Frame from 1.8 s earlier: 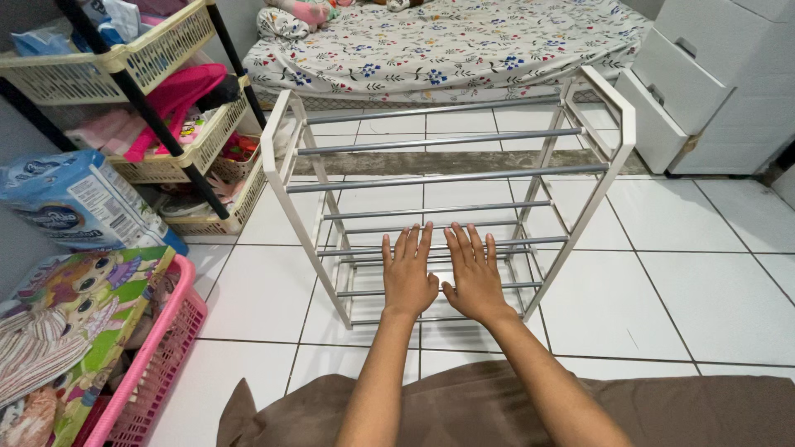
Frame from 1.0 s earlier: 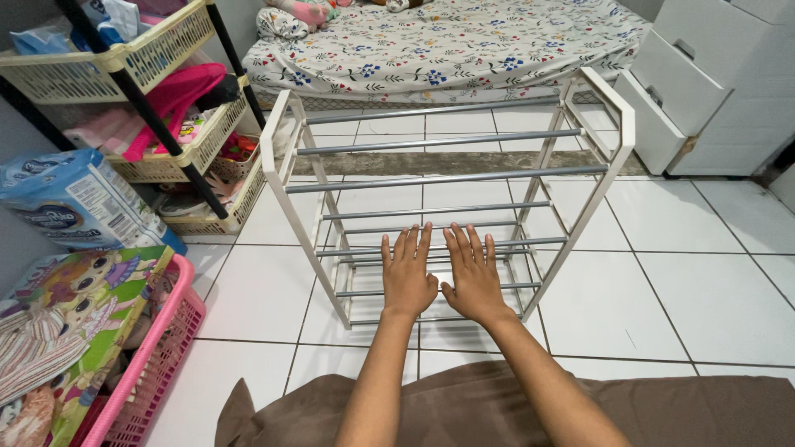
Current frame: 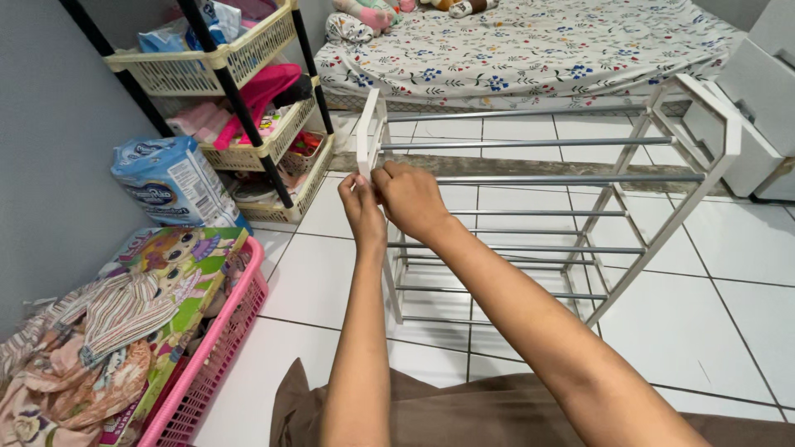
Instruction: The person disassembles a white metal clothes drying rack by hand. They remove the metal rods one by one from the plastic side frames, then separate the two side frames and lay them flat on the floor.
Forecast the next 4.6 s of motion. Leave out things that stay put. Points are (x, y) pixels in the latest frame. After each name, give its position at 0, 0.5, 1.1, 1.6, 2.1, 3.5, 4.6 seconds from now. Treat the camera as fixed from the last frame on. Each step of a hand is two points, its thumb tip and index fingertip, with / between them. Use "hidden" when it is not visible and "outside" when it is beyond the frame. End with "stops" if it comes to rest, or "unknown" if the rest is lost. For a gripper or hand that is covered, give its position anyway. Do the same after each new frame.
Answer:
white rack with metal rods: (522, 221) (515, 218) (505, 220) (493, 215) (493, 214) (489, 205) (494, 202)
gray metal rod: (540, 179) (531, 174) (510, 188) (491, 186) (485, 193) (496, 174) (461, 233)
left hand: (357, 178)/(362, 174) (356, 179)/(361, 184) (434, 179)/(424, 163) (658, 189)/(663, 181) (672, 182)/(645, 197) (632, 194)/(628, 191) (579, 242)/(592, 235)
right hand: (377, 189)/(381, 184) (372, 189)/(377, 181) (686, 153)/(710, 136) (707, 157)/(691, 169) (707, 161)/(698, 160) (709, 161)/(695, 163) (705, 177)/(742, 168)

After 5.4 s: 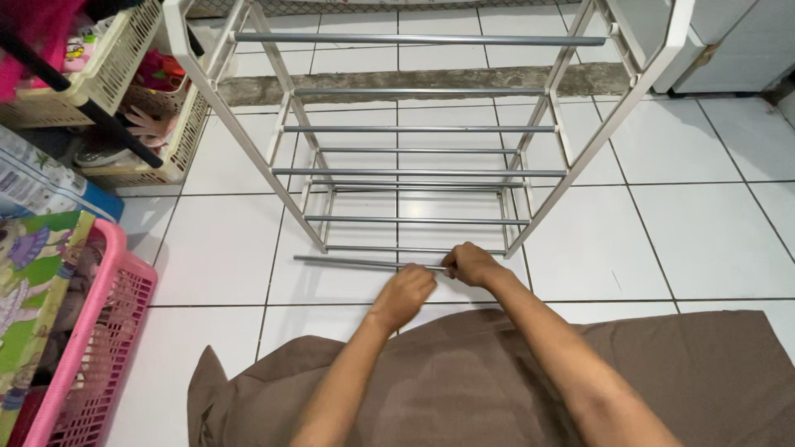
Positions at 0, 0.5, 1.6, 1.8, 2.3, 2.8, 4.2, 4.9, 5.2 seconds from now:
white rack with metal rods: (420, 134) (420, 134) (443, 125) (444, 125) (453, 129) (453, 132) (453, 132) (450, 147) (447, 154)
gray metal rod: (385, 264) (407, 289) (385, 294) stops
gray metal rod: (420, 38) (420, 38) (420, 38) (422, 16) (438, 27) (425, 70) (430, 61) (439, 50) (430, 67)
left hand: (425, 289)/(429, 288) (351, 279)/(363, 268) (271, 111)/(279, 125) (253, 78)/(224, 67) (250, 75)/(248, 58) (248, 76)/(242, 55) (248, 74)/(236, 50) (239, 69)/(220, 54) (242, 73)/(222, 57)
right hand: (450, 269)/(446, 269) (451, 292)/(447, 288) (352, 88)/(350, 79) (281, 64)/(272, 30) (259, 54)/(275, 56) (256, 56)/(258, 60) (310, 60)/(324, 66) (319, 46)/(328, 50) (316, 47)/(335, 74)

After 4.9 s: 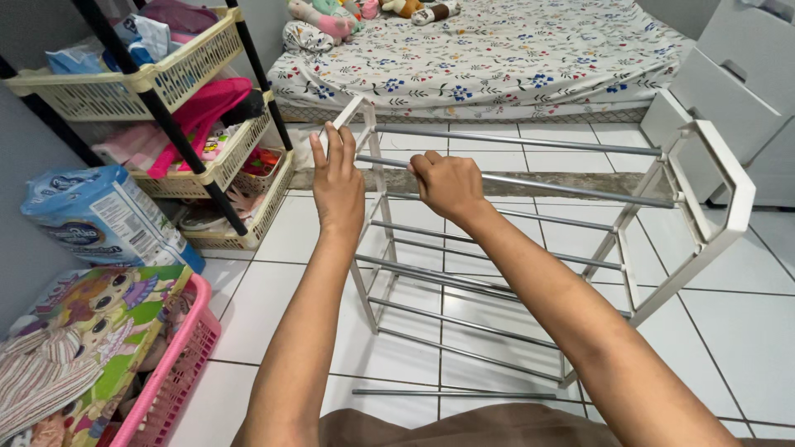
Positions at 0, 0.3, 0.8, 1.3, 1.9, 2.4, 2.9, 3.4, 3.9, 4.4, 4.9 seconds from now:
white rack with metal rods: (509, 248) (507, 255) (506, 255) (503, 255) (492, 255) (492, 255) (492, 255) (506, 252) (503, 260) (506, 255) (507, 254)
gray metal rod: (515, 181) (504, 190) (506, 197) (501, 216) (492, 337) (466, 371) (484, 371) (452, 362) stops
gray metal rod: (515, 140) (515, 140) (515, 140) (515, 140) (515, 140) (515, 140) (515, 140) (515, 140) (497, 144) (494, 143) (501, 139)
left hand: (348, 179)/(336, 169) (352, 183)/(339, 171) (353, 198)/(337, 187) (341, 206)/(328, 192) (361, 339)/(372, 322) (356, 380)/(365, 367) (386, 341)/(395, 329) (369, 174)/(346, 158) (369, 163)/(356, 167) (368, 172)/(360, 168) (369, 168)/(367, 170)
right hand: (413, 167)/(419, 170) (408, 167)/(418, 185) (388, 186)/(400, 198) (397, 201)/(412, 222) (395, 369)/(384, 360) (425, 401)/(405, 388) (414, 372)/(413, 368) (389, 163)/(379, 144) (368, 154)/(376, 155) (375, 158)/(376, 149) (374, 150)/(385, 155)

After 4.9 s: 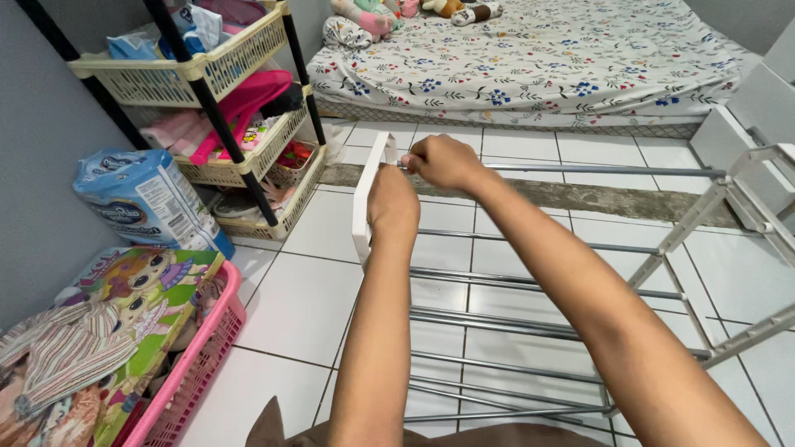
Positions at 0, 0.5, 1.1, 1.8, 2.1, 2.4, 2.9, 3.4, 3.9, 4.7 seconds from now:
white rack with metal rods: (544, 283) (545, 288) (545, 298) (547, 300) (550, 303) (545, 307) (546, 312) (545, 311) (542, 313) (543, 319)
gray metal rod: (559, 169) (561, 179) (574, 183) (577, 184) (582, 185) (573, 201) (574, 208) (566, 187) (571, 189) (566, 204)
left hand: (400, 182)/(398, 184) (397, 184)/(395, 184) (394, 174)/(389, 171) (400, 171)/(393, 178) (402, 175)/(393, 182) (403, 167)/(394, 177) (406, 169)/(396, 180) (397, 192)/(381, 165) (325, 166)/(338, 154) (372, 177)/(378, 187)
right hand: (406, 163)/(418, 169) (406, 160)/(424, 174) (412, 164)/(422, 168) (404, 176)/(410, 172) (408, 179)/(414, 172) (403, 170)/(413, 180) (405, 175)/(420, 178) (444, 196)/(452, 174) (393, 176)/(403, 169) (397, 190)/(410, 203)

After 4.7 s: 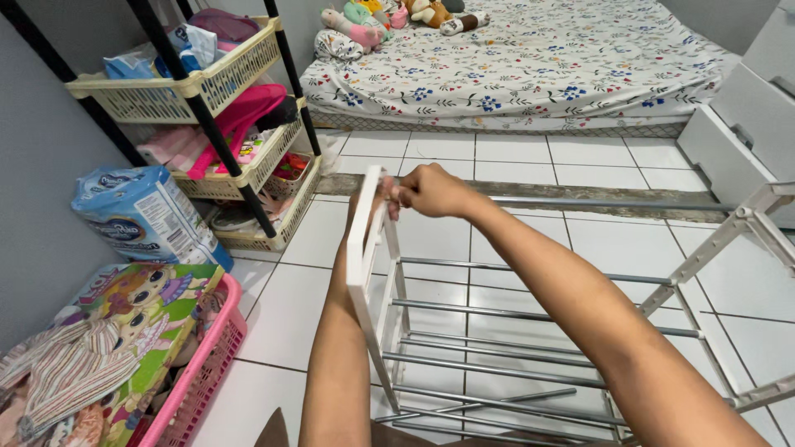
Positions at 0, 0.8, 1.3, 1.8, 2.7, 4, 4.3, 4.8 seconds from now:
white rack with metal rods: (543, 313) (546, 279) (538, 277) (531, 266) stops
gray metal rod: (478, 436) (478, 436) (478, 436) (478, 436) (478, 436) (478, 436) (478, 436) (508, 437)
gray metal rod: (475, 406) (475, 406) (475, 406) (475, 406) (475, 406) (487, 368) (484, 366) (491, 400)
gray metal rod: (562, 202) (455, 212) (582, 227) (528, 317) (482, 399) (490, 407) (490, 407) (493, 418)
left hand: (375, 182)/(381, 192) (333, 238)/(374, 220) (410, 314)/(403, 317) (397, 325)/(390, 325) (387, 381)/(382, 385) (406, 339)/(395, 323) (402, 334)/(400, 323) (402, 332)/(401, 320)
right hand: (400, 195)/(412, 207) (451, 214)/(444, 205) (712, 205)/(718, 205) (679, 350)/(676, 347) (583, 387)/(578, 385) (473, 390)/(461, 369) (471, 388)/(454, 369) (491, 408)/(485, 398)

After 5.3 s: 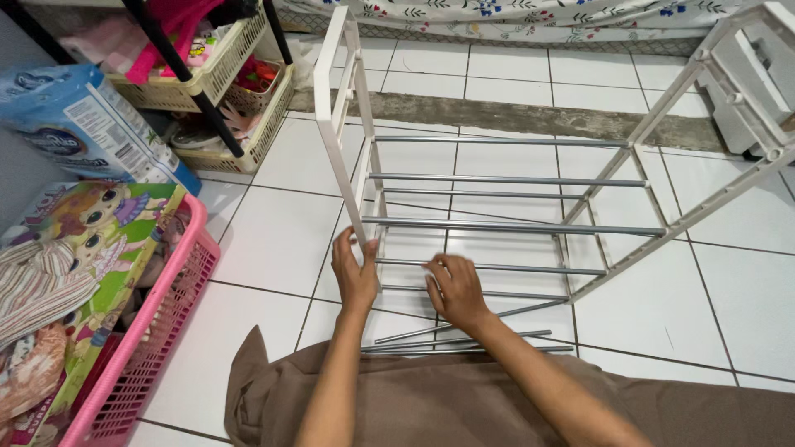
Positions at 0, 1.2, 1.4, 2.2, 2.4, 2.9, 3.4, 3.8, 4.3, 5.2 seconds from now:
white rack with metal rods: (509, 181) (512, 171) (527, 173) (495, 177) (493, 174) (499, 174) (509, 182) stops
gray metal rod: (472, 322) (472, 322) (472, 322) (472, 322) (472, 322) (472, 322) (472, 322) (472, 322) (466, 339) (485, 322)
gray metal rod: (512, 226) (517, 219) (532, 221) (488, 230) (483, 228) (494, 229) (455, 291) (444, 333) (453, 332) (454, 329)
left hand: (374, 239)/(356, 228) (373, 188)/(367, 186) (419, 209)/(396, 200) (643, 234)/(640, 230) (642, 231)/(639, 238) (647, 238)/(636, 236) (569, 262)/(565, 272) (527, 320)/(536, 318) (480, 335)/(488, 310) (473, 308)/(472, 291)
right hand: (429, 278)/(426, 263) (391, 229)/(405, 222) (529, 201)/(529, 200) (690, 187)/(672, 214) (683, 186)/(664, 213) (694, 183)/(684, 220) (701, 204)/(725, 213) (524, 273)/(523, 268) (521, 338)/(508, 314) (500, 303)/(500, 299)

